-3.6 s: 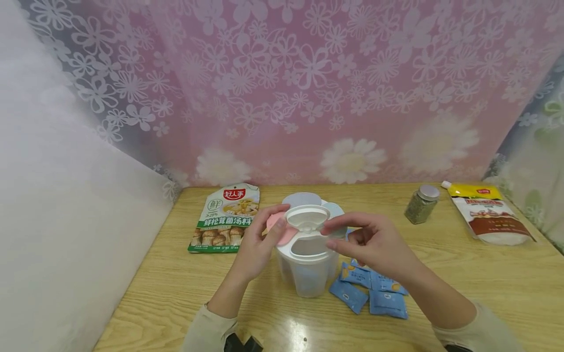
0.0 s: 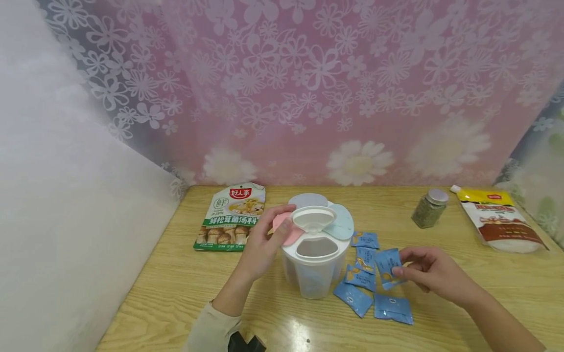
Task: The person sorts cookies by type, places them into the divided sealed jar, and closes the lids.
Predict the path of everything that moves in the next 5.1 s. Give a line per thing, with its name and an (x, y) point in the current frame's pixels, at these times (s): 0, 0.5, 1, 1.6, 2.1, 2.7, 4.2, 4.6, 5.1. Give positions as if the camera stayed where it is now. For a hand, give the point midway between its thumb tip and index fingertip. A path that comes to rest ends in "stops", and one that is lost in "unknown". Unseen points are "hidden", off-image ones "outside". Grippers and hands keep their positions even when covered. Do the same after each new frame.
small blue cookie packet: (390, 268) (387, 254) (379, 234) (338, 225) (324, 240) (306, 248) stops
right hand: (401, 267) (398, 255) (391, 240) (353, 227) (337, 240) (339, 242) (391, 287) (398, 301) (399, 303)

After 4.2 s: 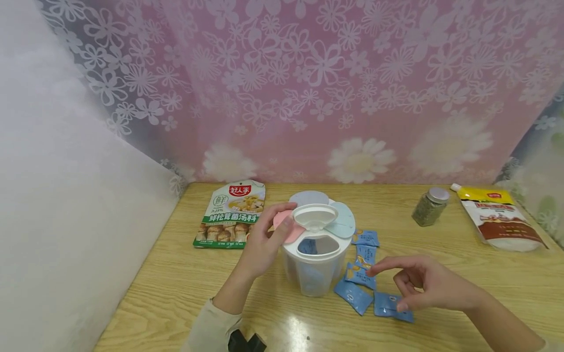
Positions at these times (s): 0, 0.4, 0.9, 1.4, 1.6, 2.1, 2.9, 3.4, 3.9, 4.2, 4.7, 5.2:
small blue cookie packet: (393, 306) (393, 306) (393, 306) (393, 306) (395, 305) (387, 286) (374, 260) (342, 233) (323, 230) (317, 232) (313, 248) hidden
right hand: (391, 285) (399, 299) (399, 301) (398, 300) (400, 296) (395, 277) (384, 253) (356, 230) (337, 231) (332, 232) (339, 243) (361, 243)

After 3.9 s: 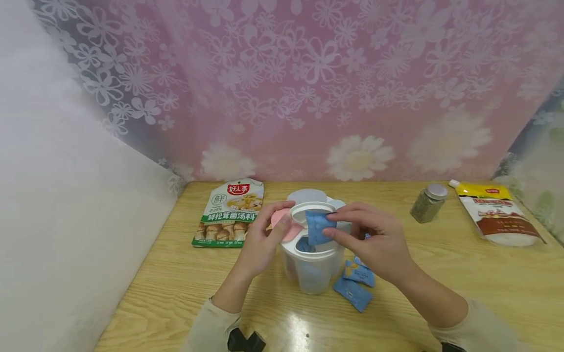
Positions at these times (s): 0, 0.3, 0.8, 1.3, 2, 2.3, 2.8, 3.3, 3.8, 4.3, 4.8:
small blue cookie packet: (321, 228) (315, 230) (311, 246) hidden hidden hidden hidden hidden hidden hidden hidden
small blue cookie packet: (352, 293) (352, 293) (352, 293) (352, 293) (352, 293) (352, 293) (352, 293) (352, 293) (349, 294) (353, 275) (360, 267)
right hand: (335, 229) (330, 230) (337, 241) (360, 241) (369, 263) (365, 275) (361, 292) (358, 296) (353, 296) (360, 285) (368, 275)

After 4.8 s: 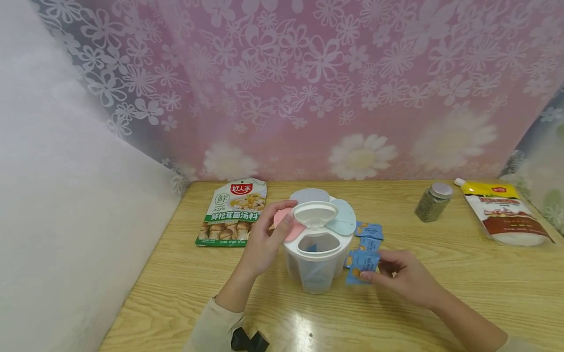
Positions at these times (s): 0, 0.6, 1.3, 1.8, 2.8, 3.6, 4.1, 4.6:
small blue cookie packet: (363, 267) (373, 239) (328, 229) (312, 250) hidden hidden hidden hidden
right hand: (372, 275) (378, 247) (341, 239) (334, 239) (378, 238) (360, 258) (359, 262) (360, 264)

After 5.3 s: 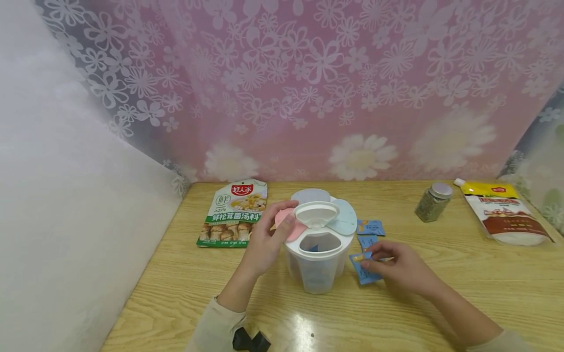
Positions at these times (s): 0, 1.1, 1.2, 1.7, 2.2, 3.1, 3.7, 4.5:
small blue cookie packet: (367, 268) (367, 246) (361, 239) (334, 228) (320, 236) (317, 250) stops
right hand: (370, 259) (378, 239) (373, 232) (346, 229) (335, 239) (346, 236) (377, 223) (377, 249)

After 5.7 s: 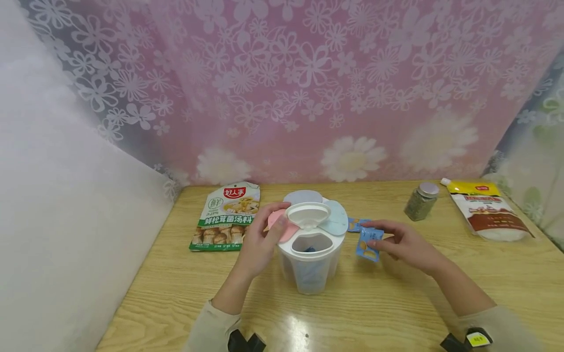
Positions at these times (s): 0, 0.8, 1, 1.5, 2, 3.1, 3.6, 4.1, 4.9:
small blue cookie packet: (369, 243) (374, 233) (361, 231) (328, 225) (322, 234) (316, 242) stops
right hand: (372, 233) (377, 222) (364, 219) (336, 217) (330, 231) (365, 221) (360, 226) (362, 224) (368, 225)

